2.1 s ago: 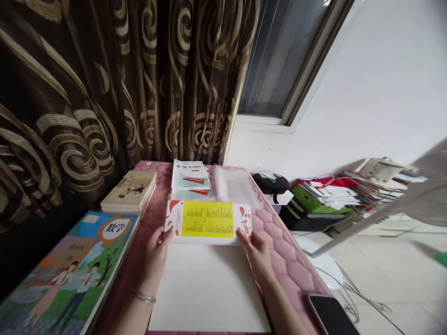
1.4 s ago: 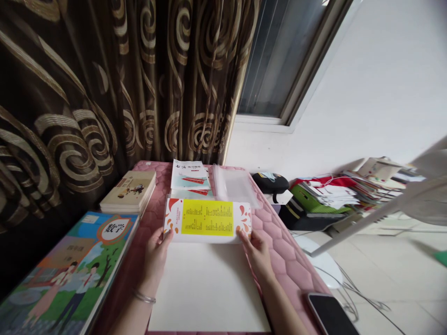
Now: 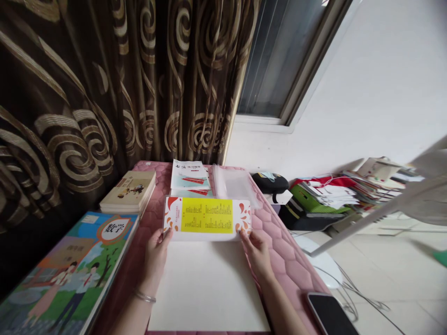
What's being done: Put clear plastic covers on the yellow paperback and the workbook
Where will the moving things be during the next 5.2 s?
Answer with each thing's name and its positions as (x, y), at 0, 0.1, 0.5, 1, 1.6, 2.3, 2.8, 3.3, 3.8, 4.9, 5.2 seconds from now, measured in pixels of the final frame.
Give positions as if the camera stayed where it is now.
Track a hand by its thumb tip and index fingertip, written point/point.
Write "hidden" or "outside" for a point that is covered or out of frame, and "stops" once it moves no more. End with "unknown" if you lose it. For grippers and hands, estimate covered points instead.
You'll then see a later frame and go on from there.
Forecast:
yellow paperback with clear plastic cover: (207, 261) (208, 261) (208, 260) (207, 260) (207, 260) (206, 250) (205, 249) (203, 267) (202, 272) stops
left hand: (175, 228)/(175, 228) (175, 229)/(175, 228) (175, 229)/(175, 228) (168, 227)/(169, 223) (167, 228)/(168, 223) (209, 294)/(214, 272) (216, 323)/(220, 298) outside/(213, 330) (170, 232)/(162, 224) (169, 232)/(173, 227) (205, 239)/(206, 227)
right hand: (241, 232)/(237, 225) (241, 232)/(237, 224) (241, 231)/(236, 226) (241, 232)/(237, 224) (240, 232)/(236, 226) (233, 215)/(232, 213) (235, 215)/(233, 218) (231, 227)/(233, 235) (230, 227)/(234, 236) (230, 231)/(227, 228) unknown

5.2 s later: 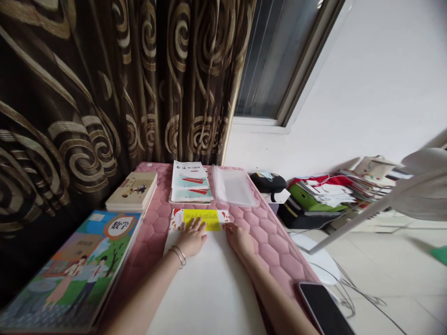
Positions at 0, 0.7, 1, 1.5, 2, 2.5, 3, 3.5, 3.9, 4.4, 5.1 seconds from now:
left hand: (204, 235)/(206, 224) (202, 234)/(199, 220) (209, 224)/(206, 213) (185, 222)/(180, 212) (183, 224)/(180, 212) (191, 221)/(184, 211) (196, 222)/(193, 211) (187, 223)/(186, 211) (186, 224)/(183, 213) (177, 242)/(173, 232) (175, 244)/(172, 232)

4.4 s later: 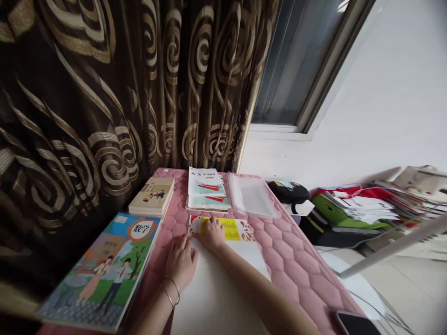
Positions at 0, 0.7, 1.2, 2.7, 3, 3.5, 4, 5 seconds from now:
left hand: (195, 249)/(191, 238) (194, 250)/(191, 238) (194, 250)/(192, 239) (205, 247)/(202, 237) (254, 255)/(250, 242) stops
right hand: (198, 230)/(207, 220) (189, 228)/(198, 218) (190, 215)/(199, 209) (249, 242)/(242, 239) (252, 238)/(250, 239) (247, 220)/(253, 223) (249, 227)/(257, 226) (247, 221)/(256, 220)

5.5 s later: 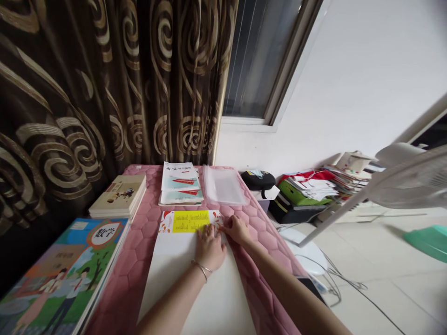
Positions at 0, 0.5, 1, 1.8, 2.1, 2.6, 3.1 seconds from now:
left hand: (225, 244)/(220, 232) (221, 241)/(217, 228) (188, 225)/(184, 212) (178, 229)/(169, 218) (208, 293)/(202, 259) (214, 326)/(222, 309) outside/(219, 327)
right hand: (222, 225)/(229, 224) (218, 217)/(216, 211) (209, 233)/(209, 220) (208, 221)/(212, 210) (198, 221)/(198, 211) (189, 223)/(192, 207) (193, 217)/(196, 210)

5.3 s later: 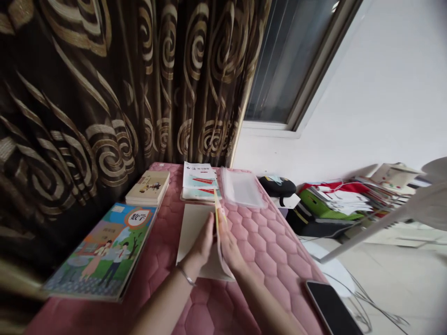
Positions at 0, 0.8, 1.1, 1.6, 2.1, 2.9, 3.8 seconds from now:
left hand: (212, 212)/(223, 210) (178, 241)/(179, 241) (178, 242)/(177, 245) (178, 242)/(179, 245) (178, 241)/(178, 245) (177, 241)/(179, 235) (188, 226)/(186, 214)
right hand: (219, 227)/(215, 212) (186, 243)/(184, 231) (184, 219)/(182, 211) (208, 208)/(212, 202) (195, 252)/(199, 235) (212, 213)/(215, 205) (195, 242)/(196, 227)

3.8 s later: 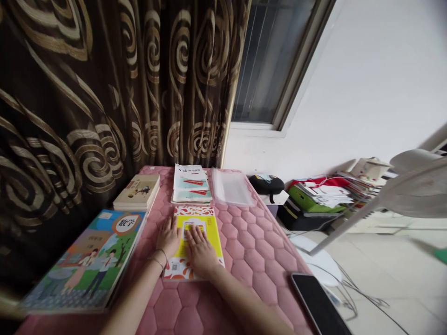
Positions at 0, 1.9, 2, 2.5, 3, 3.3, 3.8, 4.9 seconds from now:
left hand: (179, 229)/(177, 218) (224, 265)/(224, 259) (224, 267)/(225, 259) (170, 228)/(172, 235) (181, 222)/(179, 224) (182, 224)/(178, 218) (201, 237)/(201, 223) (205, 222)/(204, 212)

